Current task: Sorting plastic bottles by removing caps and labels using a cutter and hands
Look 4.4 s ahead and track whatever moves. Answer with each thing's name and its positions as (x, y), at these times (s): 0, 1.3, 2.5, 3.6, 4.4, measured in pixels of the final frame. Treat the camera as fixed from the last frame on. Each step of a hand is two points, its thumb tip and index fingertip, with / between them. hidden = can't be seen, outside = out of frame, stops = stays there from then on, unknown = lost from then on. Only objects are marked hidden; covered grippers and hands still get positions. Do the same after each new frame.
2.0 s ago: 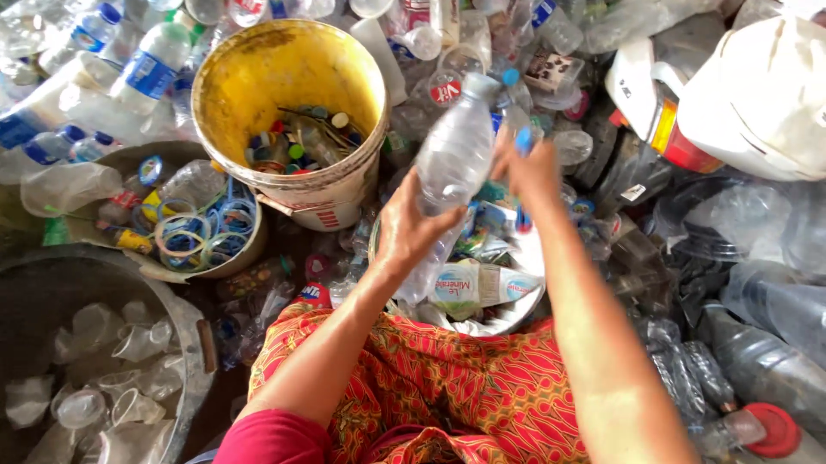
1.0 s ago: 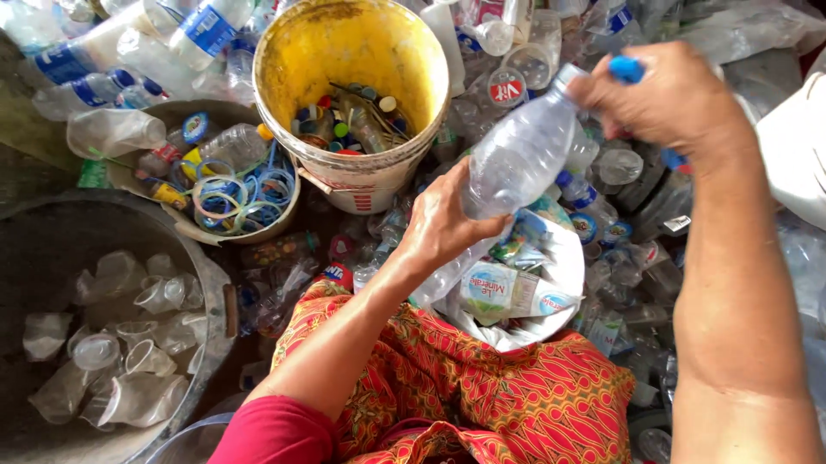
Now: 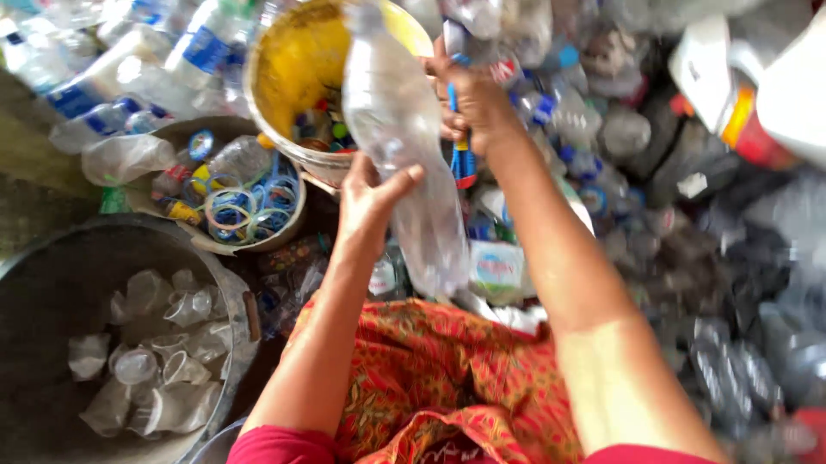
blue utility cutter: (458, 122) outside (549, 145) (500, 210) (405, 222)
large clear plastic bottle: (404, 152) outside hidden hidden hidden
small clear bottle with blue label: (563, 115) hidden (534, 113) (435, 332) (387, 223)
dark blue bottle cap: (520, 99) hidden (510, 81) (473, 239) hidden
left hand: (413, 179)/(401, 150) outside (460, 276)/(465, 252) (450, 327)/(468, 285) (372, 176)/(369, 169)
right hand: (444, 53)/(436, 87) outside (540, 145)/(550, 114) (472, 262)/(461, 238) (397, 231)/(402, 216)

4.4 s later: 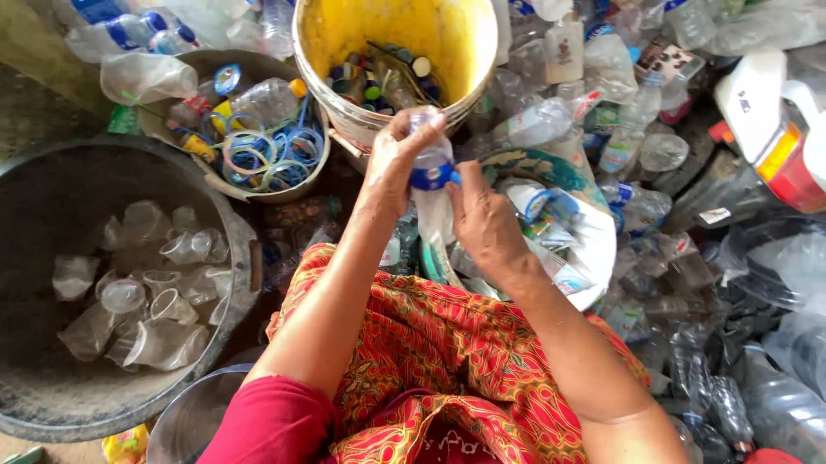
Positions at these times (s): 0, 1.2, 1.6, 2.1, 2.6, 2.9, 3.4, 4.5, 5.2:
blue utility cutter: (457, 180) (537, 217) (577, 253) outside (623, 214) (620, 171) (632, 133) (442, 115) (465, 142)
small clear bottle with blue label: (432, 180) (489, 206) (530, 171) outside hidden hidden hidden hidden hidden
small clear bottle with blue label: (636, 204) (636, 204) (636, 204) (636, 204) (636, 204) (637, 160) (621, 149) (192, 235) (355, 168)
dark blue bottle cap: hidden hidden hidden (616, 175) (606, 162) (599, 153) (585, 135) (393, 156) (334, 22)
left hand: (439, 124)/(433, 118) (501, 140)/(499, 148) (509, 124)/(521, 129) outside (633, 245)/(634, 240) (572, 203)/(563, 202) (568, 188)/(546, 140) (374, 211)/(409, 184) (383, 117)/(382, 107)
right hand: (448, 187)/(455, 174) (508, 199)/(516, 200) (568, 229)/(571, 218) outside (610, 204)/(606, 182) (600, 189)/(616, 175) (602, 113)/(607, 159) (412, 161)/(394, 138) (438, 101)/(441, 102)

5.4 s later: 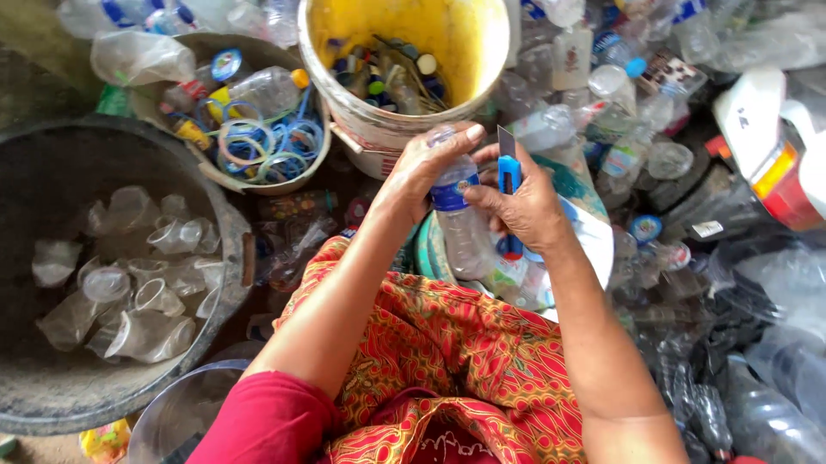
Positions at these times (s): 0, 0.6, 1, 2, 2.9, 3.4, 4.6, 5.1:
blue utility cutter: (510, 187) (545, 209) (536, 228) (563, 209) (556, 245) (585, 232) outside (613, 251)
small clear bottle with blue label: (458, 206) (634, 204) (638, 197) (651, 211) (611, 222) (695, 222) hidden hidden
left hand: (471, 133)/(466, 128) (567, 157)/(547, 157) (549, 136)/(530, 143) (580, 155)/(553, 165) (556, 131)/(550, 154) (531, 112)/(532, 123) outside (582, 339)/(586, 328)
right hand: (468, 187)/(484, 162) (531, 213)/(541, 214) (528, 231)/(535, 231) (555, 215)/(563, 189) (544, 212)/(546, 214) (564, 243)/(571, 194) outside (602, 260)/(606, 251)

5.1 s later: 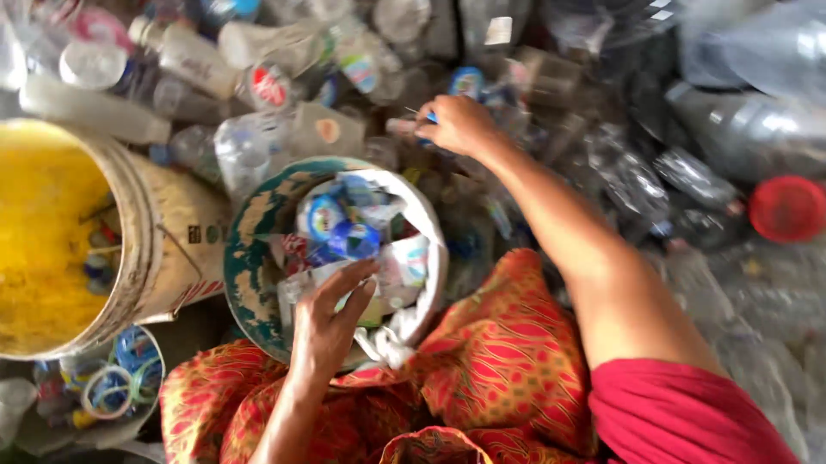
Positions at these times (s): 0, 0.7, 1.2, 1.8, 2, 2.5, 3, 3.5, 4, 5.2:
blue utility cutter: (430, 119) (393, 42) (338, 118) (294, 264) (330, 268) (337, 219) (304, 255) (304, 255) (343, 224) (297, 258)
crumpled Le Minerale bottle: (355, 49) (355, 10) (240, 151) (212, 260) (185, 256) (204, 242) (247, 244) (231, 233) (224, 216) (244, 224)
Le Minerale bottle label: (361, 67) (365, 44) (306, 195) (262, 305) (236, 292) (253, 269) (294, 278) (297, 260) (243, 216) (342, 295)
left hand: (373, 289)/(377, 270) (311, 271)/(322, 257) (212, 236)/(228, 196) (203, 251)/(167, 223) (159, 252)/(133, 236) (137, 255)/(148, 235) (199, 228)/(219, 204) (198, 222)/(208, 220) (124, 262)/(181, 226) (189, 237)/(185, 216)
right hand: (427, 137)/(428, 123) (370, 51)/(394, 18) (326, 182)/(308, 130) (267, 275)/(290, 251) (315, 287)/(334, 261) (315, 229)/(309, 222) (268, 246)/(262, 242) (271, 279)/(271, 257) (321, 225)/(325, 223) (258, 270)/(257, 249)

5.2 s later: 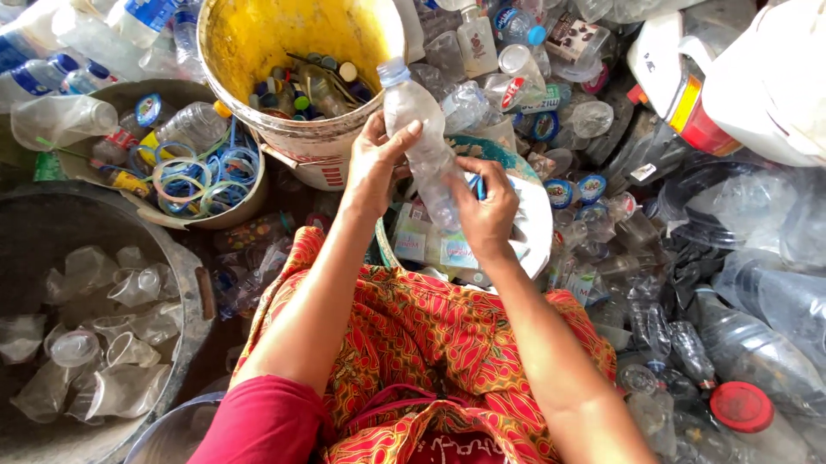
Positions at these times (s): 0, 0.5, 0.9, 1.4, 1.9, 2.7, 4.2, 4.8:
blue utility cutter: (479, 187) (499, 196) (528, 235) outside outside (578, 135) (564, 164) (480, 136)
crumpled Le Minerale bottle: (423, 144) (416, 133) (421, 153) (665, 356) (618, 452) hidden hidden hidden
blue-tinted Mizone bottle: (542, 98) (542, 98) hidden hidden hidden (518, 92) (485, 254) (410, 178)
left hand: (413, 123)/(400, 109) (389, 110)/(382, 101) (397, 132)/(400, 119) (659, 324)/(667, 305) (591, 405)/(601, 381) (475, 225)/(477, 230) (511, 249)/(503, 219) (436, 181)/(398, 145)
right hand: (442, 176)/(457, 163) (495, 186)/(494, 196) (503, 196)/(489, 172) (714, 449)/(717, 443) outside (531, 114)/(529, 106) (519, 169)/(520, 164) (422, 105)/(425, 95)

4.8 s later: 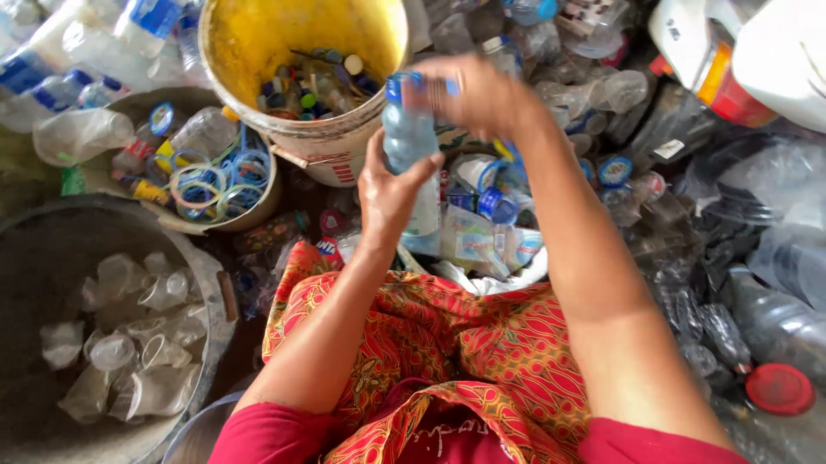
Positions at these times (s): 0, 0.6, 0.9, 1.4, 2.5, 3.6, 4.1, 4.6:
blue utility cutter: (480, 116) (712, 427) (662, 462) (651, 245) (611, 11) (458, 127) (551, 202) (531, 230)
blue-tinted Mizone bottle: (413, 165) (578, 270) (645, 313) hidden hidden hidden hidden hidden
Pure Life water bottle: (527, 9) (527, 9) (527, 9) (527, 9) (543, 109) (428, 166) (469, 186) (421, 180)
left hand: (439, 166)/(400, 132) (663, 386)/(659, 368) (628, 384)/(632, 374) (605, 249)/(617, 238) (570, 145)/(515, 62) (395, 126)/(400, 97) (459, 122)/(459, 130) (382, 127)/(385, 126)
right hand: (415, 88)/(422, 79) (670, 348)/(689, 344) (630, 399)/(652, 399) (651, 194)/(646, 200) (532, 33)/(608, 21) (418, 174)/(408, 114) (535, 156)/(538, 156) (485, 208)/(493, 174)

